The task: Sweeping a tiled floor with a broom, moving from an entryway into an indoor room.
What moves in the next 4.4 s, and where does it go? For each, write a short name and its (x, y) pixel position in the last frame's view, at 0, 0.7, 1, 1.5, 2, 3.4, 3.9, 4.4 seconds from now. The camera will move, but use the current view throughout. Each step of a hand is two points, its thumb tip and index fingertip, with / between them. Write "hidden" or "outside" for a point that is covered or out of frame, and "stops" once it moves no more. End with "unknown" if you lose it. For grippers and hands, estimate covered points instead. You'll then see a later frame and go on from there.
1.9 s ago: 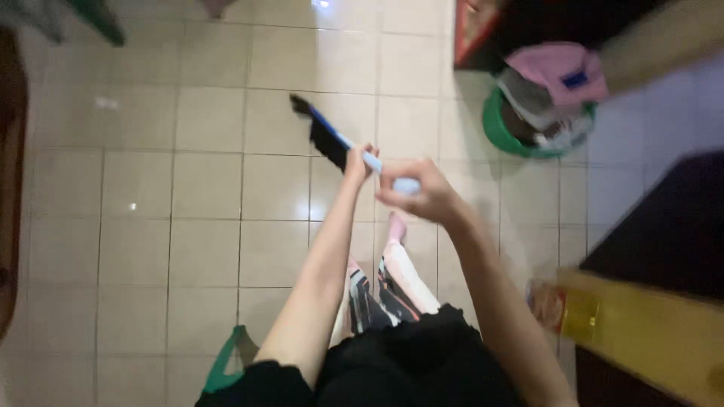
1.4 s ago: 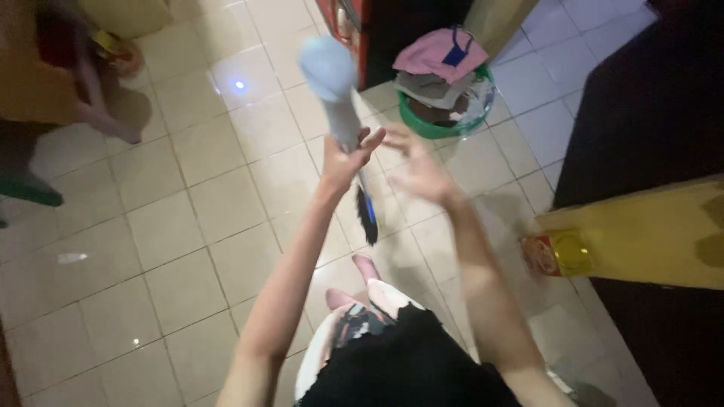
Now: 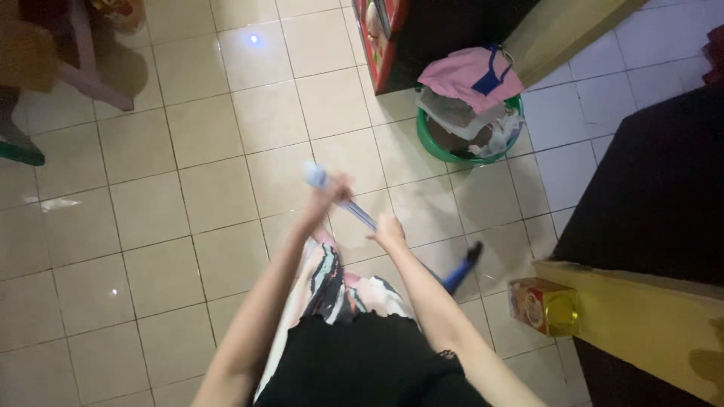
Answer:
broom with light blue handle and black bristles: (373, 225) (256, 86) (321, 131) (267, 88) (336, 122) (192, 17) (242, 58) outside
left hand: (339, 172)/(343, 181) (226, 21)/(218, 37) (269, 46)/(274, 69) (216, 22)/(223, 35) (273, 49)/(279, 64) outside outside outside
right hand: (365, 233)/(379, 226) (260, 97)/(265, 99) (331, 151)/(335, 149) (276, 113)/(276, 111) (339, 148)/(344, 147) (217, 57)/(217, 54) (262, 93)/(269, 92) outside/(209, 0)

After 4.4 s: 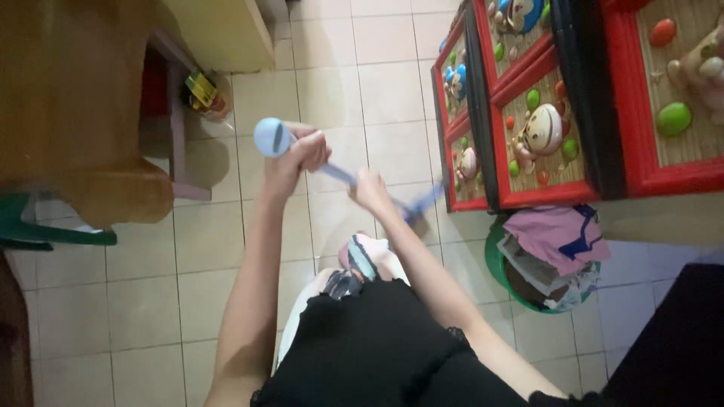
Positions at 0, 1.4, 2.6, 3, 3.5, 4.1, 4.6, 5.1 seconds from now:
broom with light blue handle and black bristles: (352, 181) (344, 103) (328, 85) outside (418, 187) (447, 319) outside outside
left hand: (324, 141)/(309, 165) (321, 7)/(319, 25) outside/(300, 2) outside (436, 221)/(446, 216) (448, 365)/(449, 364) outside outside
right hand: (352, 190)/(356, 187) (338, 121)/(341, 129) (327, 122)/(332, 122) (317, 15)/(325, 17) (419, 216)/(427, 206) outside outside outside

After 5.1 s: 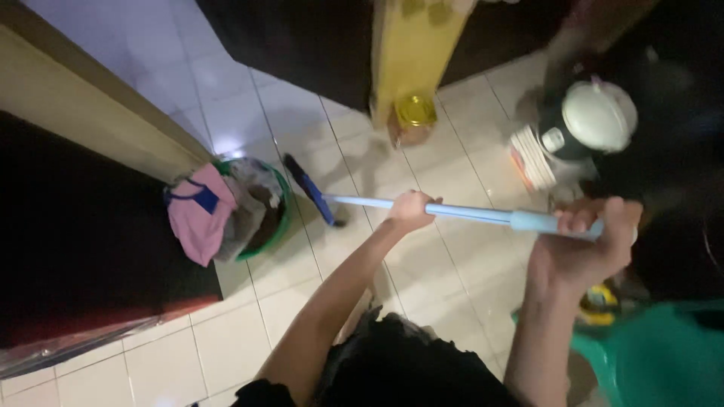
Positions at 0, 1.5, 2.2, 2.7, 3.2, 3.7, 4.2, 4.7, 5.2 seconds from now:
broom with light blue handle and black bristles: (430, 208) (262, 77) (280, 124) (303, 121) (323, 128) (375, 164) (390, 141) (444, 222) (418, 189)
left hand: (440, 201)/(431, 209) (270, 83)/(262, 81) (282, 121)/(300, 116) (316, 114)/(321, 111) (348, 143)/(351, 140) (421, 163)/(419, 162) (433, 167)/(436, 167) (559, 287)/(571, 271) (466, 201)/(475, 200)
right hand: (615, 207)/(603, 234) (278, 36)/(272, 49) (288, 141)/(286, 142) (308, 141)/(307, 142) (329, 141)/(325, 141) (371, 173)/(370, 179) (383, 155)/(383, 156) (436, 230)/(433, 229) (414, 201)/(416, 201)

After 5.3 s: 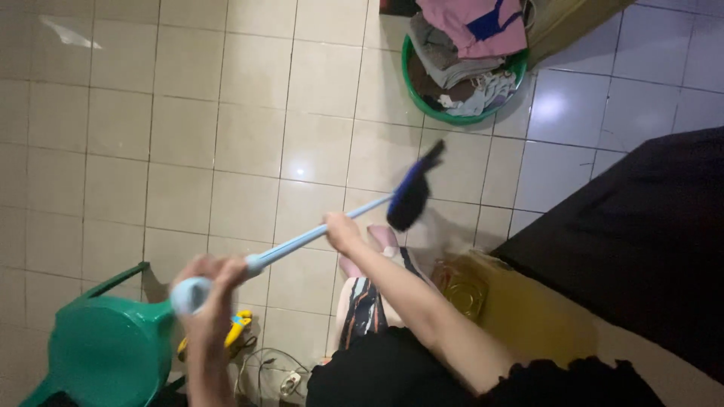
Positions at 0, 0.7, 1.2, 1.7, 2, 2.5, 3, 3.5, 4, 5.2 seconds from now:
broom with light blue handle and black bristles: (324, 228) (384, 195) (260, 178) (235, 155) (164, 37) (262, 107) outside (278, 135) (180, 4) (217, 143)
left hand: (236, 263)/(230, 277) (288, 201)/(302, 202) (20, 160)/(72, 168) (63, 90)/(78, 116) outside outside/(139, 4) outside (172, 9)/(177, 30) outside outside
right hand: (331, 226)/(330, 227) (389, 194)/(390, 193) (281, 188)/(283, 186) (280, 157)/(275, 160) (212, 66)/(214, 67) (283, 139)/(290, 140) outside (289, 151)/(293, 160) (211, 34)/(210, 34) (246, 147)/(247, 146)

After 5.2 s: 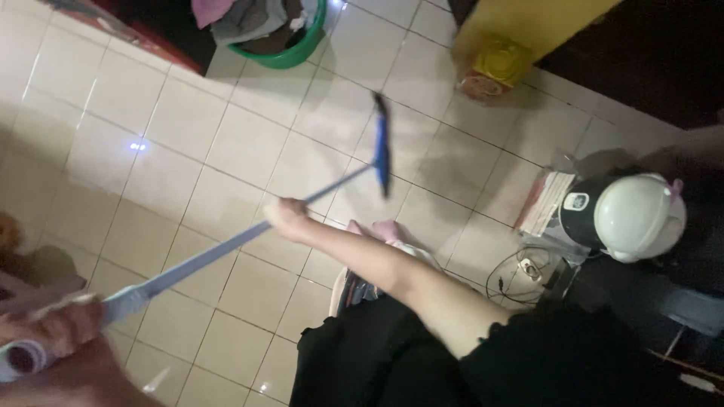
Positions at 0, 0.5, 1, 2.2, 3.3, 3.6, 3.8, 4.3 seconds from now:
broom with light blue handle and black bristles: (266, 226) (423, 244) (336, 263) (353, 244) (515, 131) (540, 167) (465, 194) (553, 153)
left hand: (32, 326)/(63, 327) (355, 245)/(368, 257) (254, 254)/(276, 256) (269, 251)/(287, 254) (444, 104)/(455, 123) (488, 157)/(493, 166) (427, 212)/(417, 217) (496, 149)/(500, 154)
right hand: (282, 218)/(281, 219) (422, 244)/(424, 244) unknown

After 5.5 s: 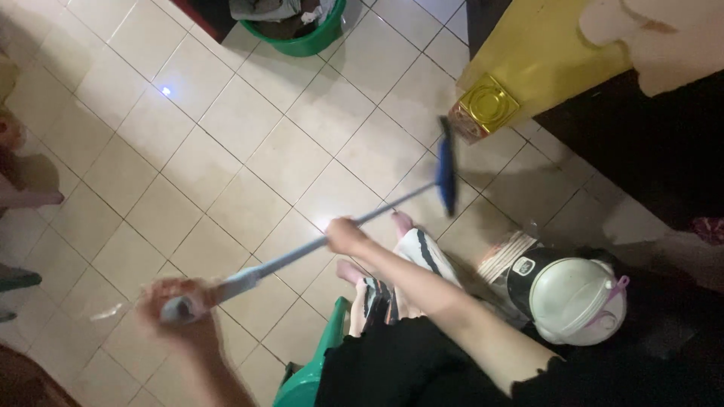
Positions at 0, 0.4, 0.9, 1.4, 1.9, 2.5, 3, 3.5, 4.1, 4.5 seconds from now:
broom with light blue handle and black bristles: (325, 240) (363, 257) (165, 227) (308, 235) (157, 152) (107, 165) (287, 217) (366, 197) (233, 115) (389, 195)
left hand: (190, 282)/(174, 287) (265, 264)/(279, 288) outside (181, 230)/(194, 238) (48, 169)/(68, 182) (97, 245)/(100, 239) (286, 200)/(289, 209) (365, 194)/(368, 199) (240, 114)/(244, 117) (385, 190)/(383, 193)
right hand: (332, 247)/(330, 244) (368, 243)/(369, 252) (207, 226)/(216, 226) (334, 241)/(341, 234) (197, 157)/(202, 166) (66, 175)/(90, 175) (180, 176)/(198, 163) (303, 165)/(319, 163) outside (328, 176)/(334, 170)

